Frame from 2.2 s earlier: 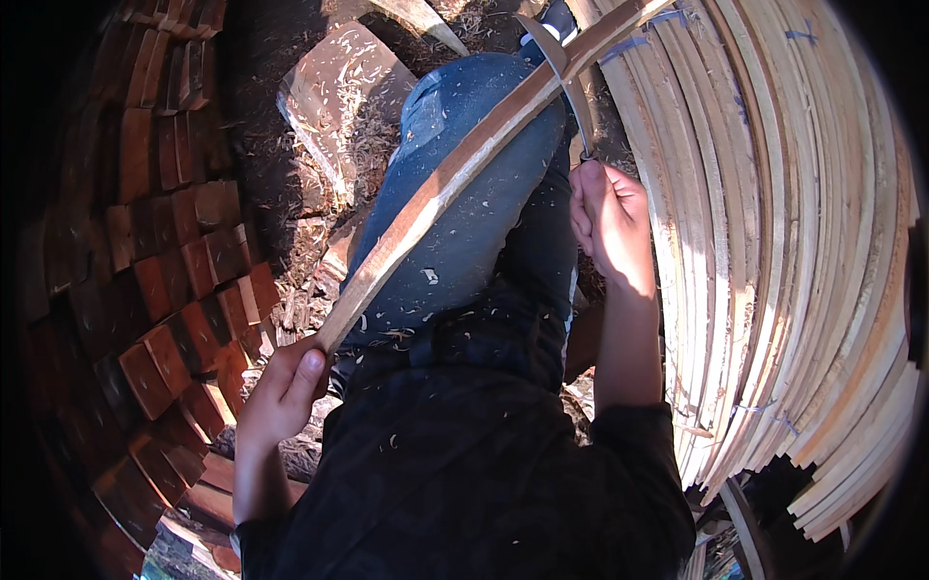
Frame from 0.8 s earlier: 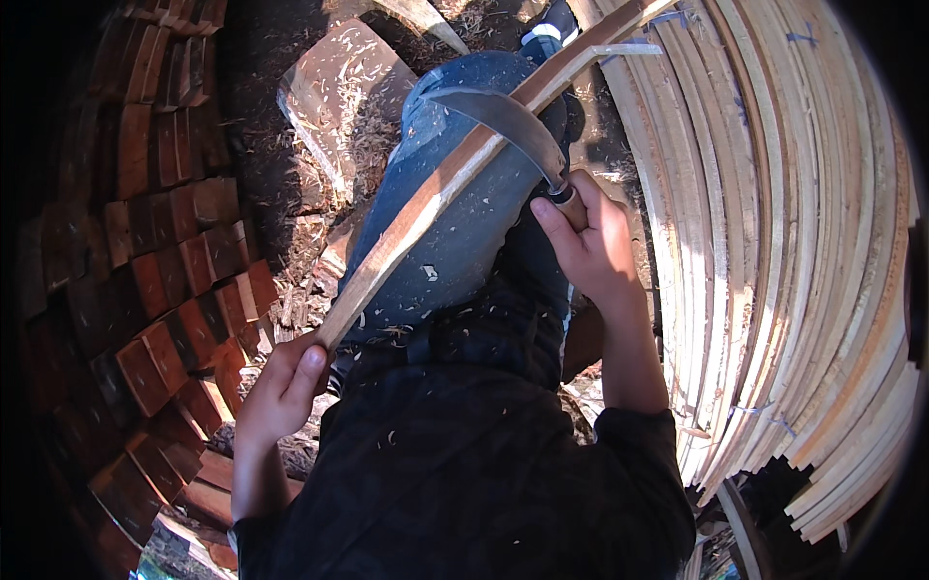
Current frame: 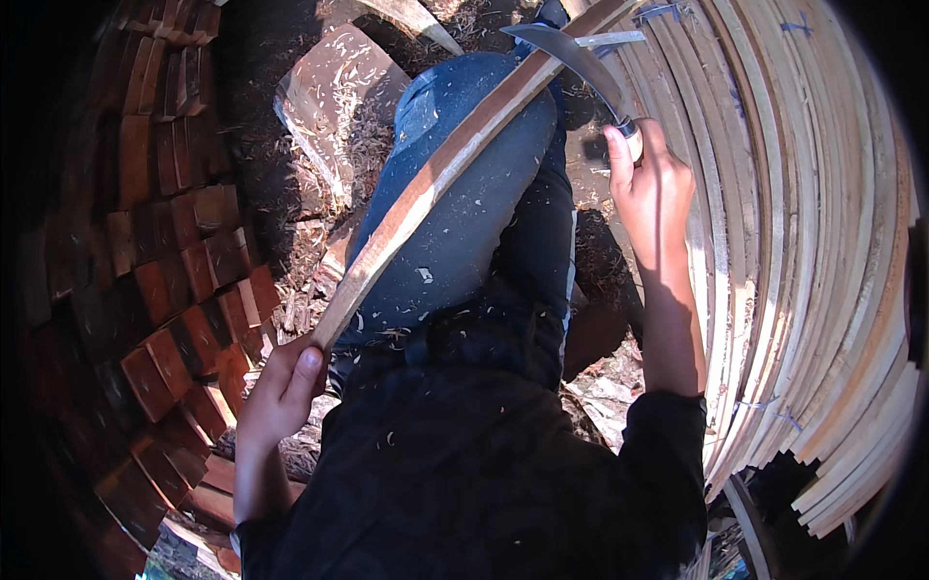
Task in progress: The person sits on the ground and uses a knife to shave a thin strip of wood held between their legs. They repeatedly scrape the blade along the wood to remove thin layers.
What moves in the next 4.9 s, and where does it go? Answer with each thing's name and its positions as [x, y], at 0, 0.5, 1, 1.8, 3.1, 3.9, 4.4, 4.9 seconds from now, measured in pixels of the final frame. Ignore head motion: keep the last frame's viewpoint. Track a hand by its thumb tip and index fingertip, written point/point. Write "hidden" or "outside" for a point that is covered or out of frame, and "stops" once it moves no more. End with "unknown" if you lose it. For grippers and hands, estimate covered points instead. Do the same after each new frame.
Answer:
long wooden strip: [464, 145] [468, 139] [469, 148] [472, 144] [469, 150] [472, 147] [476, 137] [481, 133]
curved knife with wooden handle: [605, 88] [589, 91] [577, 111] [676, 85] [615, 73] [712, 85] [634, 68] [643, 77]
right hand: [603, 135]/[634, 139] [605, 130]/[585, 166] [568, 167]/[574, 181] [646, 125]/[639, 142] [617, 114]/[613, 154] [676, 111]/[671, 129] [635, 103]/[628, 140] [655, 115]/[643, 145]

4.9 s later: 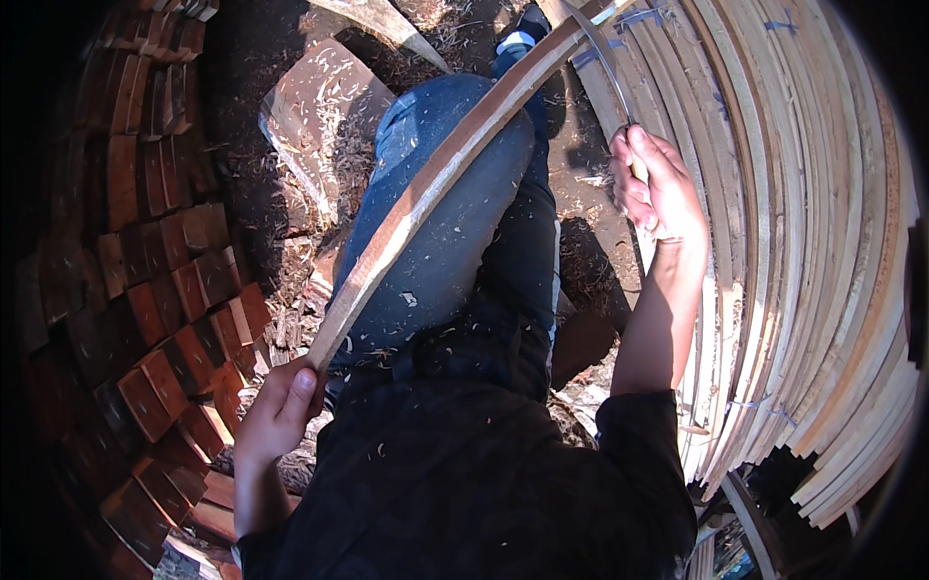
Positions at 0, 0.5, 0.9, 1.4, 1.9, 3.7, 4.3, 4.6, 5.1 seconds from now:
long wooden strip: [457, 152] [455, 159] [451, 163] [457, 163] [456, 163] [459, 150] [464, 165] [478, 139] [485, 149]
curved knife with wooden handle: [618, 87] [598, 87] [696, 85] [607, 70] [630, 98] [726, 96] [562, 191] [582, 189] [519, 180]
left hand: [308, 366]/[314, 400] [310, 365]/[316, 400] [299, 367]/[309, 402] [307, 366]/[317, 400] [300, 364]/[314, 402] [305, 366]/[314, 403] [368, 407]/[342, 397] [367, 364]/[359, 373] [378, 329]/[367, 343]
right hand: [632, 126]/[620, 156] [621, 119]/[608, 151] [686, 126]/[670, 157] [618, 109]/[612, 140] [624, 151]/[624, 181] [721, 108]/[700, 115] [539, 249]/[531, 231] [565, 225]/[559, 217] [524, 209]/[540, 218]

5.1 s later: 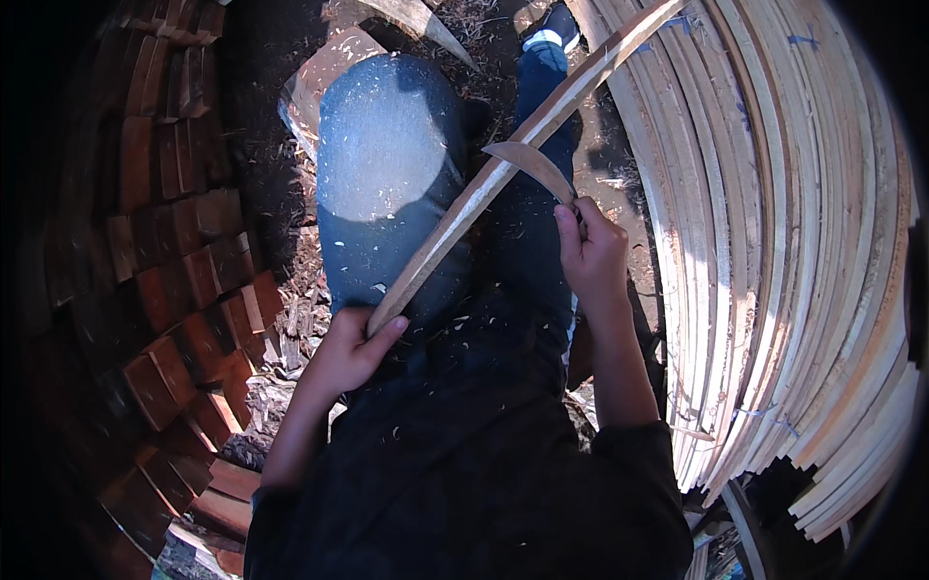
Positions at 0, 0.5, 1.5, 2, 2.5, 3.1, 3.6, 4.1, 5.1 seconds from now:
long wooden strip: [520, 146] [482, 186] [496, 171] [520, 161] [520, 148] [522, 152] [508, 150] [502, 150] [494, 169]
curved knife with wooden handle: [553, 180] [586, 155] [548, 152] [606, 120] [590, 118] [602, 112] [581, 125] [604, 125] [538, 161]
left hand: [403, 323]/[389, 336] [400, 316]/[393, 339] [394, 320]/[383, 338] [402, 319]/[383, 341] [398, 316]/[387, 334] [396, 316]/[388, 338] [383, 323]/[380, 329] stops
right hand: [557, 209]/[571, 220] [613, 165]/[631, 184] [550, 178]/[592, 200] [602, 139]/[633, 159] [579, 153]/[612, 166] [596, 130]/[626, 145] [577, 167]/[589, 166] [592, 167]/[594, 166] [580, 185]/[579, 221]

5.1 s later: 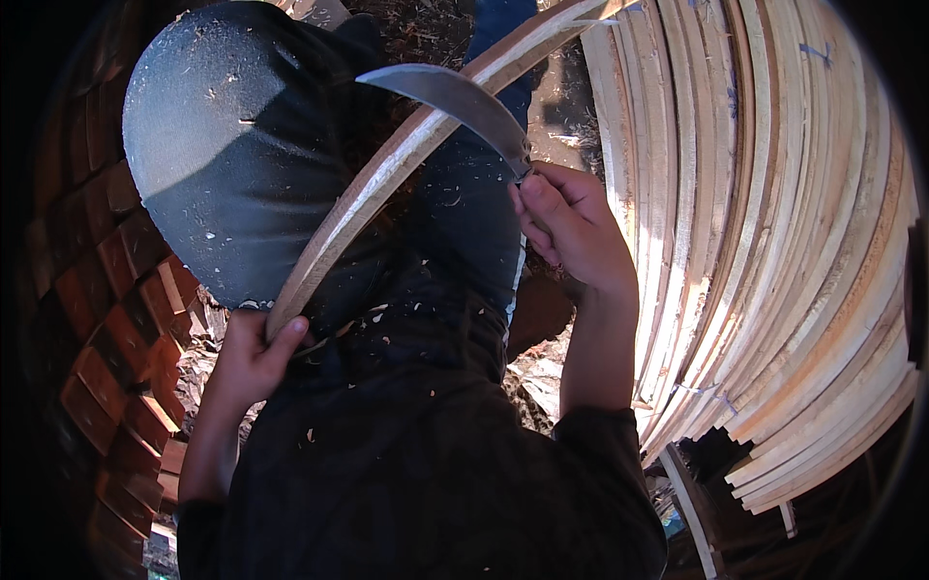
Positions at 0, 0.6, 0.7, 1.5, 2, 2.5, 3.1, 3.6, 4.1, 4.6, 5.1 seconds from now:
long wooden strip: [433, 125] [442, 111] [443, 107] [443, 107] [450, 108] [446, 107] [446, 109] [466, 99] [473, 104] [478, 107] [467, 122]
curved knife with wooden handle: [493, 125] [554, 92] [550, 93] [602, 82] [625, 67] [607, 58] [584, 62] [637, 35] [685, 119] [610, 137] [608, 145]
left hand: [300, 318]/[301, 339] [300, 318]/[301, 337] [300, 320]/[299, 340] [299, 323]/[296, 324] [300, 321]/[297, 332] [300, 320]/[299, 340] [301, 320]/[299, 334] [305, 319]/[302, 342] [312, 319]/[297, 342] [325, 310]/[297, 336] [323, 316]/[302, 321]
right hand: [549, 163]/[539, 206] [574, 139]/[556, 177] [580, 142]/[566, 175] [598, 134]/[586, 157] [610, 118]/[602, 142] [601, 104]/[583, 128] [600, 109]/[582, 132] [634, 80]/[618, 94] [653, 144]/[641, 148] [580, 183]/[577, 180] [579, 199]/[597, 177]

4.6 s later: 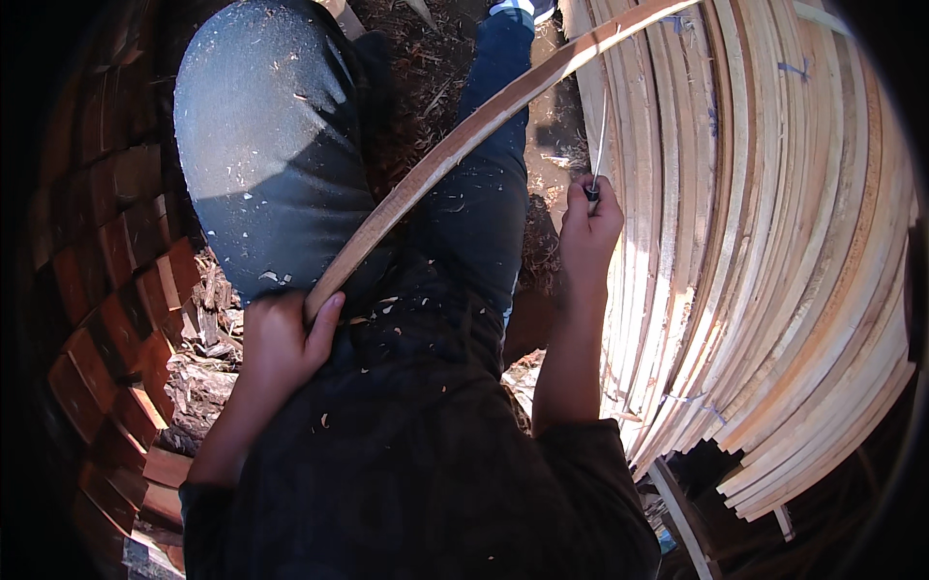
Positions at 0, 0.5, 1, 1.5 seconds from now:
long wooden strip: [486, 119] [479, 129] [451, 129] [429, 125]
curved knife with wooden handle: [599, 149] [599, 153] [563, 146] [557, 90]
left hand: [337, 298]/[305, 324] [338, 301]/[313, 309] [328, 309]/[290, 309] [317, 295]/[286, 293]
right hand: [573, 190]/[570, 188] [574, 200]/[589, 182] [556, 186]/[562, 189] [550, 117]/[575, 135]

